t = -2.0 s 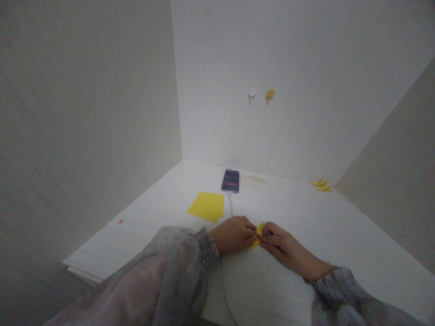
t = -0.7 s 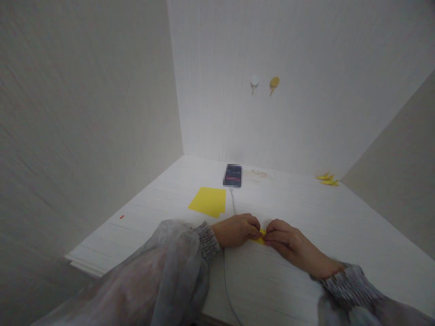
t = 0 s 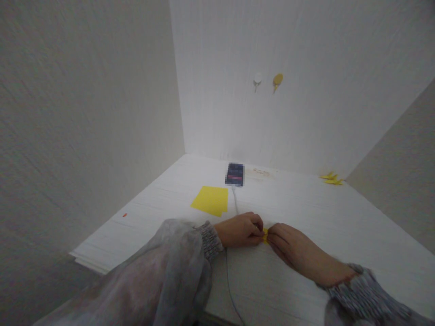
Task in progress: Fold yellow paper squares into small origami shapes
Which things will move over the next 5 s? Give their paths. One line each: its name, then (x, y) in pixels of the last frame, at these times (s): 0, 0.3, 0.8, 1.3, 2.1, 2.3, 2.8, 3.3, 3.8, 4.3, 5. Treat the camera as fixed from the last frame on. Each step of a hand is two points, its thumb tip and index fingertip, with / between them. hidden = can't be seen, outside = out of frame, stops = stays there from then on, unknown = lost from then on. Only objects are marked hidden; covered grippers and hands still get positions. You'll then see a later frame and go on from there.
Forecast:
left hand: (263, 241)/(264, 242) (264, 240)/(262, 243) (262, 241)/(261, 246) (263, 238)/(258, 244) (261, 238)/(263, 242) (261, 237)/(264, 241) (264, 240)/(264, 240) (264, 237)/(263, 240) (265, 245)/(261, 243) (266, 247)/(259, 245) (267, 248)/(259, 246)
right hand: (271, 242)/(269, 247) (273, 244)/(267, 243) (271, 233)/(270, 241) (268, 232)/(269, 241) (268, 231)/(269, 238) (268, 231)/(269, 238) (267, 230)/(269, 237) (267, 230)/(269, 235) (275, 233)/(272, 234) (274, 230)/(272, 230) (281, 234)/(273, 230)

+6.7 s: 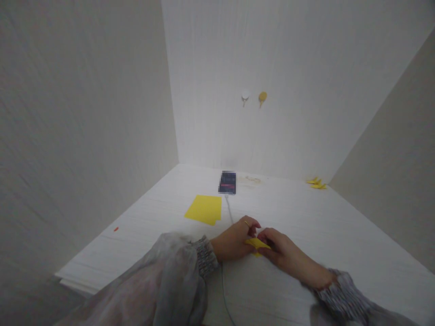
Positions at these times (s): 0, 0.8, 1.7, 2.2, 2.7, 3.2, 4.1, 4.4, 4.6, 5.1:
folded yellow paper: (258, 244) (259, 240) (259, 237) (260, 238) (261, 235) (260, 232) (254, 243) (252, 243) (252, 246) (251, 246)
left hand: (256, 251)/(260, 229) (256, 234)/(253, 228) (257, 236)/(257, 233) (258, 237)/(259, 233) (258, 241)/(260, 232) (258, 237)/(253, 218) (250, 247)/(255, 249) (250, 243)/(255, 240) (251, 244)/(254, 243) (252, 247)/(254, 243)
right hand: (260, 248)/(260, 244) (264, 241)/(263, 241) (263, 241)/(262, 241) (260, 240)/(262, 241) (262, 238)/(265, 231) (262, 236)/(262, 232) (261, 248)/(255, 249) (259, 248)/(256, 251) (258, 248)/(255, 253) (258, 245)/(257, 250)

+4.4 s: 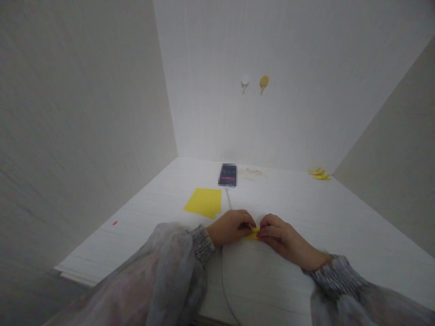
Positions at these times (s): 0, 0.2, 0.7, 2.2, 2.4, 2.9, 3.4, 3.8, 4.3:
left hand: (252, 232)/(256, 230) (253, 234)/(256, 233) (254, 236)/(256, 233) (252, 238)/(250, 236) (252, 238)/(250, 236) (252, 238)/(250, 233) (254, 237)/(256, 237) (254, 236)/(255, 238) (253, 238)/(253, 240)
right hand: (262, 237)/(258, 241) (260, 238)/(257, 242) (260, 235)/(259, 240) (259, 233)/(257, 237) (260, 234)/(257, 237) (261, 234)/(257, 234) (266, 235)/(260, 229) stops

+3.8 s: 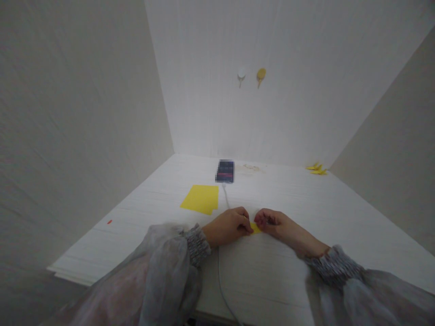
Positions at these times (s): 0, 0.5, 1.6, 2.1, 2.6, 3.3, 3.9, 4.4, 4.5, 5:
left hand: (252, 233)/(253, 235) (251, 235)/(251, 237) (258, 237)/(253, 237) (255, 237)/(253, 235) (252, 230)/(251, 231) (250, 228)/(252, 226) (251, 233)/(255, 233) (250, 235)/(252, 236) (250, 235)/(251, 236) (250, 233)/(253, 233)
right hand: (259, 228)/(257, 225) (258, 232)/(257, 227) (269, 228)/(263, 227) (261, 228)/(260, 235) unknown

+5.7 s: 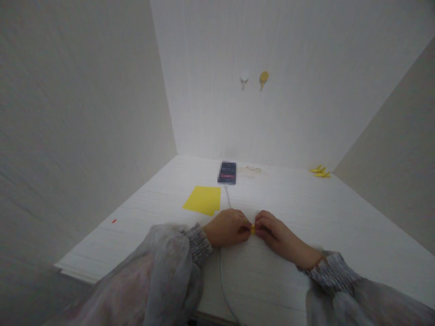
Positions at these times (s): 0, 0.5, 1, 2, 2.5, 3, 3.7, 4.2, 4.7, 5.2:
left hand: (249, 233)/(252, 234) (251, 229)/(253, 225) (253, 228)/(251, 223) (250, 226)/(250, 223) (251, 226)/(251, 224) (253, 231)/(251, 223) (253, 230)/(252, 224) stops

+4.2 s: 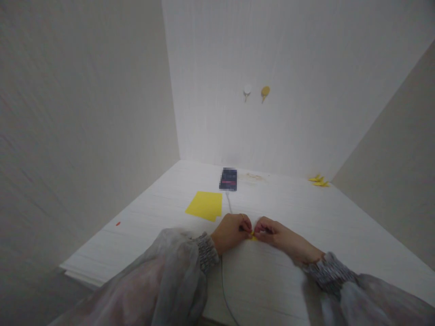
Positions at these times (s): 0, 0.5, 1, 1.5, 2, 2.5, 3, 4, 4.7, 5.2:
folded yellow paper: (254, 236) (251, 236) (253, 236) (252, 238) (252, 238) (249, 228) (255, 225) (251, 225) stops
left hand: (253, 236)/(253, 233) (250, 234)/(255, 231) (249, 234)/(254, 232) (249, 235)/(254, 232) (250, 236)/(254, 231) (254, 237)/(254, 225) (259, 234)/(254, 219) stops

